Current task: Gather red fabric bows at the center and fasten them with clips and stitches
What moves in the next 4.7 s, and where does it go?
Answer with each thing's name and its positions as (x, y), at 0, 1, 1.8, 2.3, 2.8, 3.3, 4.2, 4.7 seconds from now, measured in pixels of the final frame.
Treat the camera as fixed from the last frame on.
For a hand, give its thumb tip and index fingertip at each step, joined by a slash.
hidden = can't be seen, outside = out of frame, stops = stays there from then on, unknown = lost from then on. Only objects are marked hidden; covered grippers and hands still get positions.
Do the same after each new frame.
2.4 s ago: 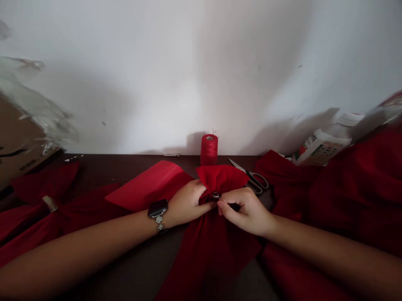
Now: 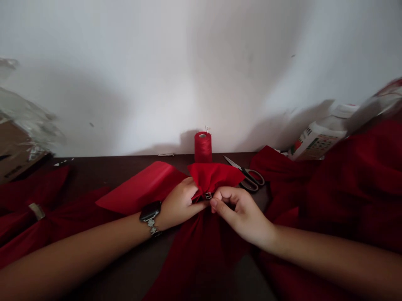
red fabric bow with metal clip: (209, 199) (208, 195) (208, 197) (205, 206) (204, 212) (204, 212) (206, 202) (205, 201)
sewing needle with red thread: (212, 197) (211, 193) (210, 196) (210, 203) (211, 210) (211, 210) (211, 200) (210, 199)
left hand: (212, 200)/(213, 191) (206, 193)/(207, 168) (206, 195)/(207, 178) (205, 193)/(199, 191) (201, 196)/(200, 193) (203, 197)/(206, 192) (210, 203)/(207, 187) (209, 202)/(207, 186)
right hand: (210, 200)/(215, 214) (210, 196)/(215, 209) (210, 199)/(215, 210) (215, 212)/(224, 220) (218, 218)/(229, 226) (218, 217)/(229, 226) (214, 207)/(225, 219) (212, 205)/(221, 218)

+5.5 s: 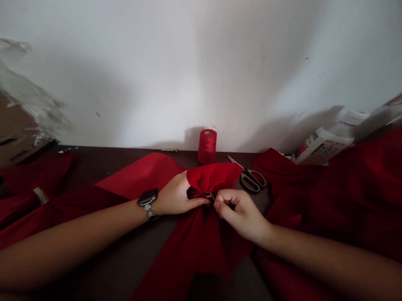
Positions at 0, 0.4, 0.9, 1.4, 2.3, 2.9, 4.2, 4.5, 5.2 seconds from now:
left hand: (210, 200)/(213, 176) (210, 202)/(211, 180) (209, 200)/(212, 180) (210, 199)/(214, 179) (210, 194)/(213, 176) (210, 198)/(213, 182) (208, 203)/(209, 188) (209, 200)/(207, 190) (211, 199)/(212, 189)
right hand: (216, 204)/(225, 215) (216, 206)/(225, 216) (216, 203)/(224, 215) (211, 204)/(216, 217) (213, 200)/(218, 213) (218, 206)/(222, 215) (213, 208)/(225, 218) (211, 206)/(222, 219) (211, 199)/(215, 213)

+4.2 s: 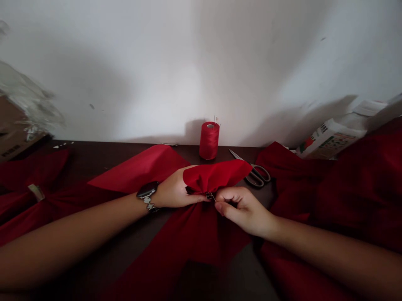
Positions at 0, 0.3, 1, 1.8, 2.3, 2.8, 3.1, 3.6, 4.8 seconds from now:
red fabric bow with metal clip: (208, 199) (209, 198) (210, 197) (210, 196) (210, 193) (207, 190) (209, 195) (211, 197) (216, 193)
left hand: (210, 199)/(211, 184) (211, 196)/(209, 186) (213, 194)/(214, 184) (213, 197)/(218, 179) (213, 194)/(217, 173) (204, 188)/(211, 162) (207, 198)/(218, 169) (206, 199)/(216, 175) (215, 204)/(223, 176)
right hand: (216, 204)/(228, 214) (214, 202)/(225, 215) (214, 195)/(218, 209) (215, 200)/(219, 207) (215, 191)/(224, 199) (220, 176)/(218, 181) (219, 180)/(217, 184) (216, 189)/(218, 188) (225, 177)/(228, 181)

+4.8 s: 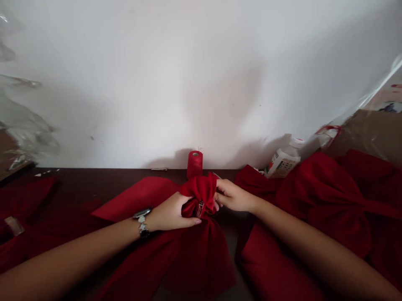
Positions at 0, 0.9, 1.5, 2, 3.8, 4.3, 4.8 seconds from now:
red fabric bow with metal clip: (202, 211) (201, 209) (198, 206) (201, 210) (198, 208) (196, 207) (192, 204)
left hand: (202, 221)/(208, 196) (201, 218)/(205, 203) (196, 214)/(206, 200) (200, 218)/(209, 207) (198, 210)/(201, 205) (198, 209)/(201, 209) (196, 208)/(191, 203)
right hand: (208, 196)/(212, 200) (209, 189)/(207, 193) (210, 188)/(208, 191) (205, 196)/(208, 200) unknown

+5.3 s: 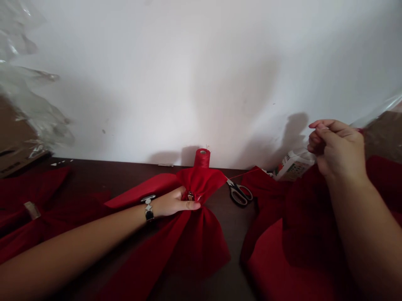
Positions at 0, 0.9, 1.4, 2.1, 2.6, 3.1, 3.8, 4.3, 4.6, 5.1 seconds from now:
red fabric bow with metal clip: (196, 201) (197, 202) (197, 198) (200, 206) (204, 210) (205, 211) (204, 208) (206, 212) stops
sewing needle with red thread: hidden hidden hidden (214, 196) (216, 204) hidden hidden hidden hidden hidden
left hand: (201, 205)/(195, 201) (202, 204)/(198, 203) (201, 197)/(200, 197) (205, 211)/(203, 209) (209, 216)/(206, 213) (210, 218)/(212, 216) (208, 209)/(209, 194) (209, 216)/(210, 204) stops
right hand: (314, 127)/(314, 128) (327, 130)/(317, 127) (220, 192)/(210, 193) (214, 194)/(219, 202) (215, 198)/(221, 206) (215, 195)/(221, 208) (215, 195)/(217, 200) (216, 200)/(221, 208) (219, 204)/(227, 214) (218, 203)/(223, 211)

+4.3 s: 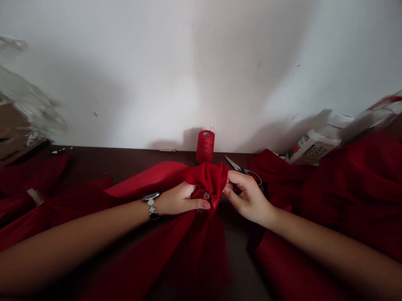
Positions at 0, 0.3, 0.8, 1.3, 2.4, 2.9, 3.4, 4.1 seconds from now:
left hand: (213, 203)/(215, 190) (215, 205)/(215, 192) (215, 203)/(214, 193) (215, 206)/(214, 194) (213, 196)/(209, 185) (215, 201)/(211, 192) (214, 193)/(212, 188) (213, 198)/(208, 196)
right hand: (221, 186)/(227, 195) (224, 191)/(233, 201) (224, 189)/(229, 197) (220, 192)/(226, 199) (220, 184)/(223, 189) (221, 187)/(222, 194) (221, 187)/(219, 191) (211, 200)/(210, 202)

